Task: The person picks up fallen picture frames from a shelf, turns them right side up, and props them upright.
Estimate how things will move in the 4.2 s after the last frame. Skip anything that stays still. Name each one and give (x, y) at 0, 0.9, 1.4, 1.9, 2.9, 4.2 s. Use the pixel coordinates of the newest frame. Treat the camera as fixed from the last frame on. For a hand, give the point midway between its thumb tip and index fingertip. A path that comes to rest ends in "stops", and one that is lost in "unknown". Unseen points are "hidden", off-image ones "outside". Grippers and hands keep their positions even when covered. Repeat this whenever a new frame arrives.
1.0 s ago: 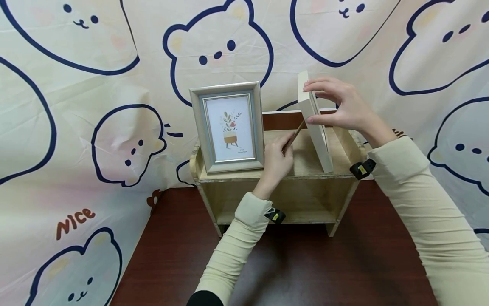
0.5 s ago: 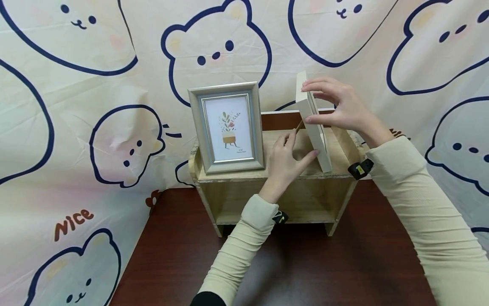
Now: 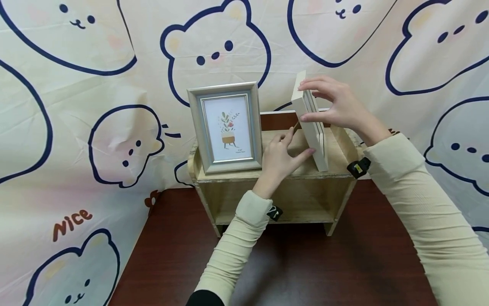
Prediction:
left hand: (299, 138) (302, 137) (304, 140) (304, 142) (300, 141) (286, 139)
right hand: (296, 105) (297, 104) (299, 100) (305, 94) (305, 91) (322, 86)

